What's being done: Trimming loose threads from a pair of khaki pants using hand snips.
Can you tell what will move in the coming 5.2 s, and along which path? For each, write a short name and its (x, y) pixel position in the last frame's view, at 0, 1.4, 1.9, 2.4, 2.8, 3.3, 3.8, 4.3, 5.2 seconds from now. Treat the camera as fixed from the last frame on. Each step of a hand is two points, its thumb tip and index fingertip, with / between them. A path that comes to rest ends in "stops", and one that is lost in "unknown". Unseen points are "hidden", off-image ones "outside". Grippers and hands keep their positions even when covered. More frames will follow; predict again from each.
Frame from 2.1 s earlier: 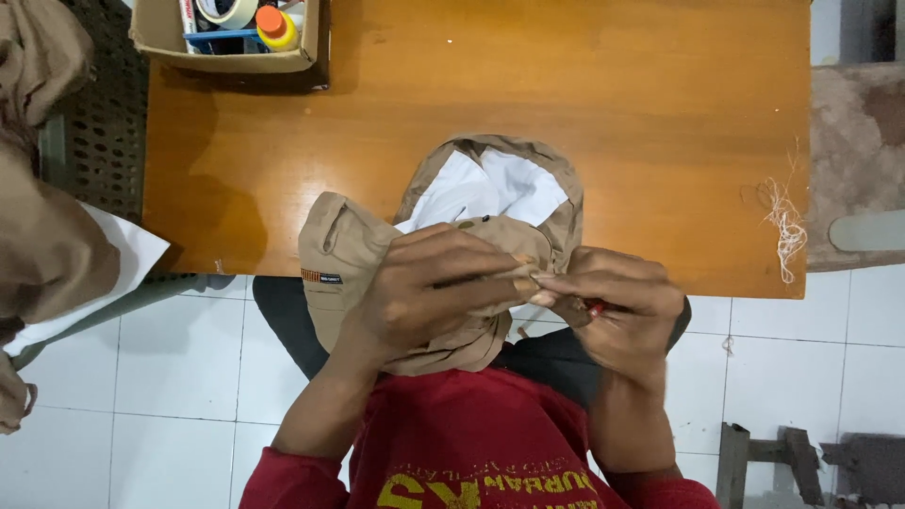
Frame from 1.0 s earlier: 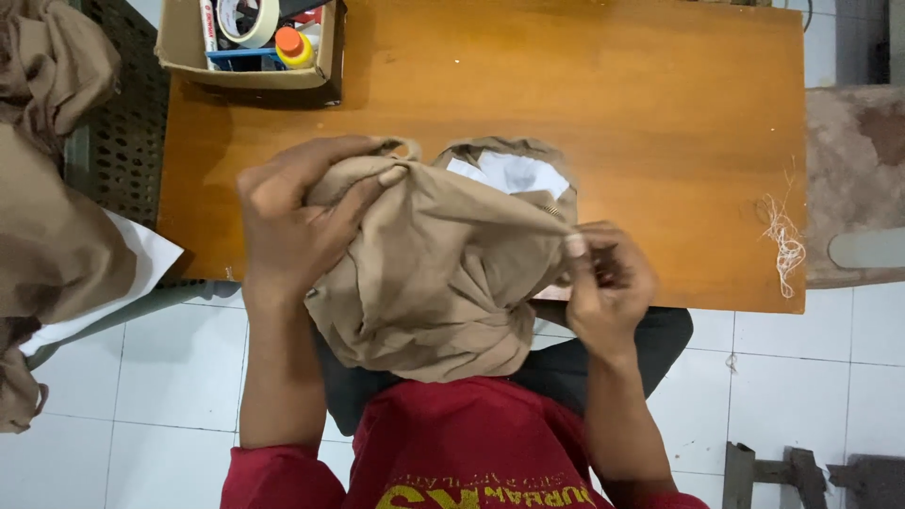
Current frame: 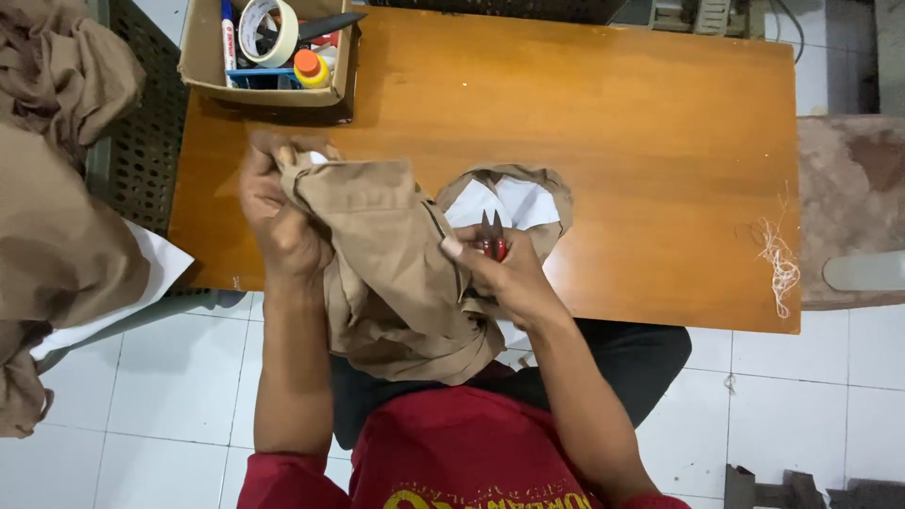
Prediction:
khaki pants with white pocket lining: (417, 262) (427, 274) (425, 276) (424, 278) (427, 278) (427, 286) (416, 286) (380, 284) (391, 281)
red thread snips: (493, 240) (567, 309) (580, 318) (566, 301) (557, 290) (593, 287) (624, 284) (545, 223) (562, 222)
left hand: (324, 175)/(285, 166) (492, 261)/(486, 267) (504, 271)/(501, 277) (495, 266)/(496, 277) (487, 265)/(486, 274) (397, 229)/(405, 225) (332, 192)/(319, 196) (482, 264)/(446, 193) (400, 224)/(410, 232)
right hand: (447, 251)/(446, 240) (504, 272)/(517, 251) (533, 263)/(529, 264) (572, 331)/(562, 249) (515, 288)/(522, 248) (503, 301)/(518, 264) (582, 250)/(583, 246) (487, 192)/(490, 186) (533, 208)/(531, 200)

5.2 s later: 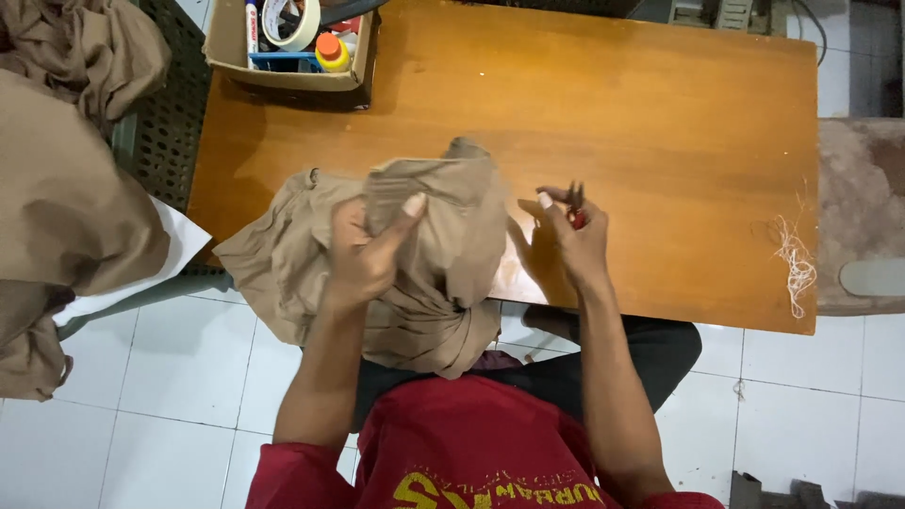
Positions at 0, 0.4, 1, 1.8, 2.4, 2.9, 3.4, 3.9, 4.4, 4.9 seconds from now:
khaki pants with white pocket lining: (403, 262) (386, 236) (411, 249) (463, 228) (489, 235) (511, 221) (495, 223) (529, 251) (564, 263) (570, 272)
red thread snips: (575, 209) (599, 220) (516, 244) (616, 188) (674, 226) stops
left hand: (414, 205)/(423, 214) (373, 129)/(386, 138) (494, 112)/(509, 122) (344, 211)/(338, 242) (439, 180)/(436, 196) (539, 240)/(530, 218) (548, 254)/(535, 199) (631, 333)/(655, 278) (682, 399)/(721, 355) (670, 401)/(729, 367)
right hand: (546, 196)/(544, 189) (580, 215)/(604, 208) (493, 221)/(494, 236) (596, 171)/(599, 179) (673, 226)/(681, 226) (538, 230)/(530, 232) (547, 229)/(531, 269) (559, 225)/(543, 255) (580, 236)/(571, 247) (594, 250)/(585, 254)

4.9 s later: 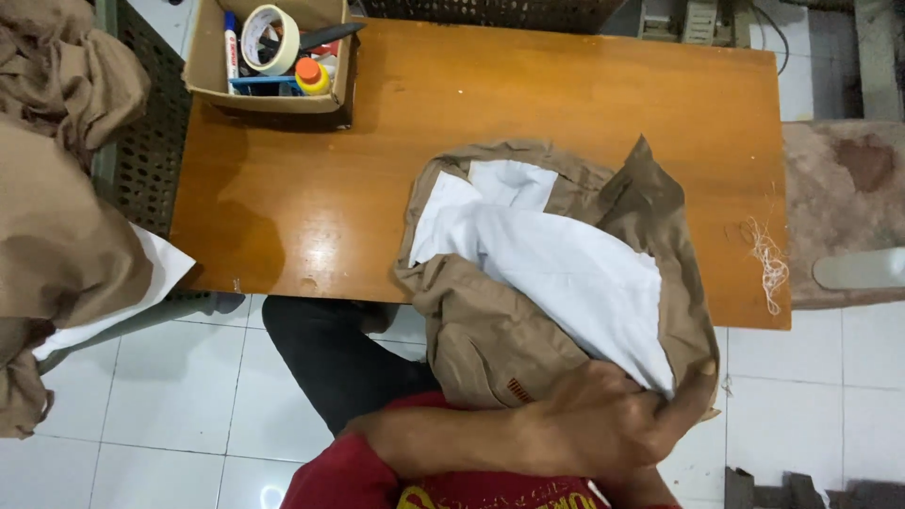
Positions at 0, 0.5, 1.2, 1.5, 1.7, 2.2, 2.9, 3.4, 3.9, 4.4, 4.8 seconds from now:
khaki pants with white pocket lining: (552, 283) (551, 291) (564, 143) (497, 151) (451, 168) (462, 190) (470, 185) (454, 180) (460, 185) (459, 187) (466, 190)
left hand: (653, 405)/(705, 367) (711, 455)/(756, 439) (689, 312)/(697, 316) (601, 234)/(636, 220) (529, 180)/(549, 164) (375, 108)/(376, 124) (487, 239)/(490, 242) (490, 201)/(481, 215) (463, 224)/(452, 241) (500, 156)/(497, 155) (462, 153)/(473, 177)
right hand: (574, 259)/(565, 264) (595, 278)/(588, 275) (571, 243)/(565, 230) (541, 224)/(531, 195) (541, 225)/(533, 190) (578, 203)/(607, 199) (626, 128)/(654, 129) (524, 159)/(546, 117) (562, 144)/(582, 127) (519, 195)/(563, 179) (545, 184)/(539, 177)

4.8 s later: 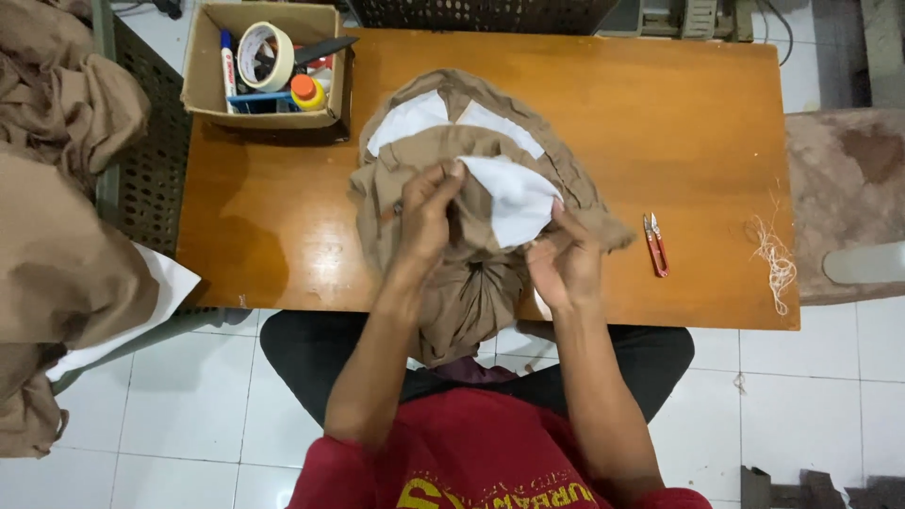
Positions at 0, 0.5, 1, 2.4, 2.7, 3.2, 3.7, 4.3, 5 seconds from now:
khaki pants with white pocket lining: (467, 198) (471, 199) (470, 193) (487, 219) (494, 219) (495, 222) (496, 221) (506, 224) (514, 225)
left hand: (462, 162)/(473, 185) (464, 168)/(476, 208) (510, 221)/(487, 199) (453, 190)/(462, 198) (482, 225)/(470, 225) (489, 191)/(491, 216) (491, 221)/(501, 233) (474, 233)/(463, 221) (529, 234)/(538, 233)
right hand: (547, 190)/(541, 183) (521, 208)/(530, 190) (533, 200)/(538, 210) (561, 230)/(569, 238) (557, 235)/(575, 233) (567, 232)/(555, 238) (574, 236)/(567, 224) (598, 232)/(587, 243) (588, 244)/(586, 257)

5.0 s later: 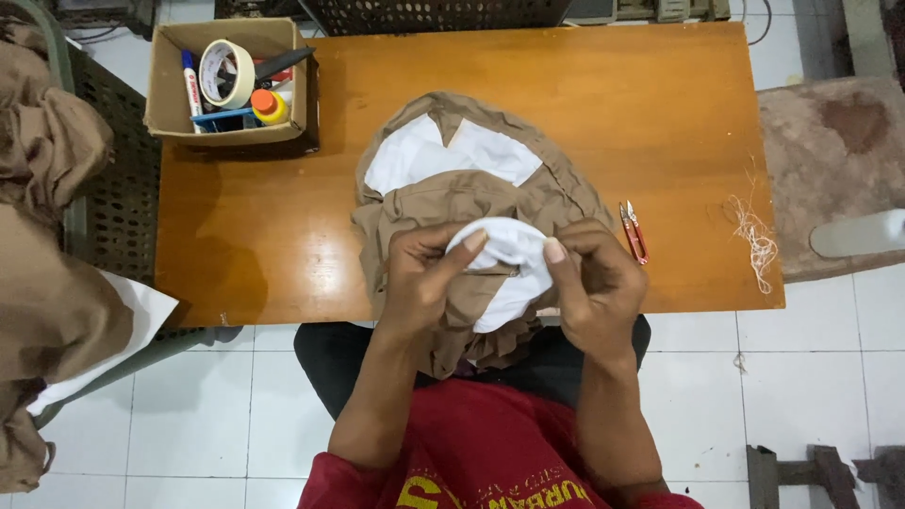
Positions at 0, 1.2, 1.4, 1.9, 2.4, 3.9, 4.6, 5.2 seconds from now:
left hand: (486, 235)/(497, 233) (519, 284)/(520, 238) (506, 245)/(514, 246) (505, 257)/(523, 258) (528, 254)/(534, 250) (520, 183)/(527, 181) (522, 259)/(470, 232) (490, 264)/(469, 276)
right hand: (550, 240)/(550, 252) (570, 256)/(559, 258) (595, 253)/(573, 258) (552, 255)/(555, 241) (588, 242)/(579, 244) (546, 251)/(553, 249) (567, 215)/(551, 219) (563, 216)/(552, 221)

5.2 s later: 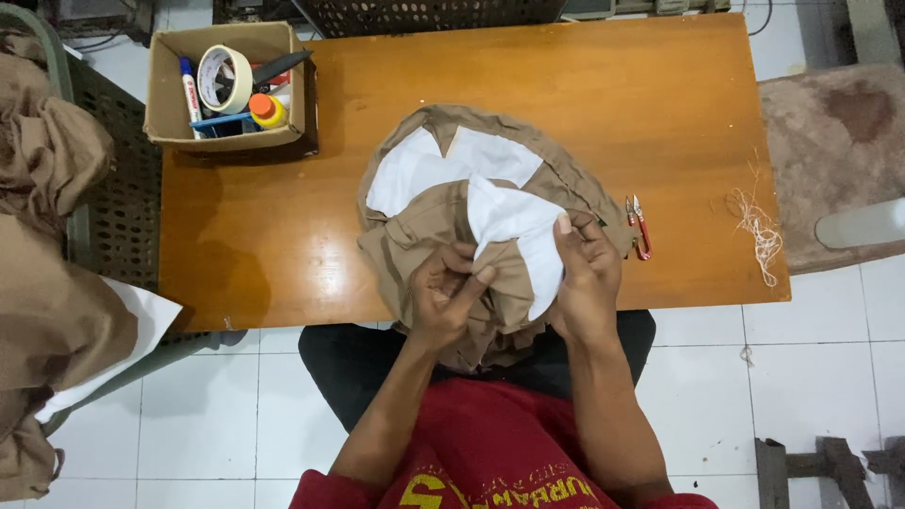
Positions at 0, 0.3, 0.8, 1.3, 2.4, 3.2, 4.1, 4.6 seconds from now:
khaki pants with white pocket lining: (481, 233) (480, 231) (478, 229) (481, 231) (475, 247) (476, 244) (471, 246) (465, 244)
left hand: (491, 265)/(471, 277) (503, 272)/(483, 275) (496, 262)/(498, 268) (497, 245)/(496, 264) (463, 211)/(468, 209) (506, 215)/(500, 209) (497, 216)/(503, 220) (494, 261)/(481, 229)
right hand: (564, 216)/(554, 220) (545, 249)/(551, 241) (552, 233)/(556, 237) (519, 278)/(536, 270) (580, 277)/(564, 283) (500, 253)/(505, 251) (510, 263)/(522, 262) (508, 245)/(508, 235)

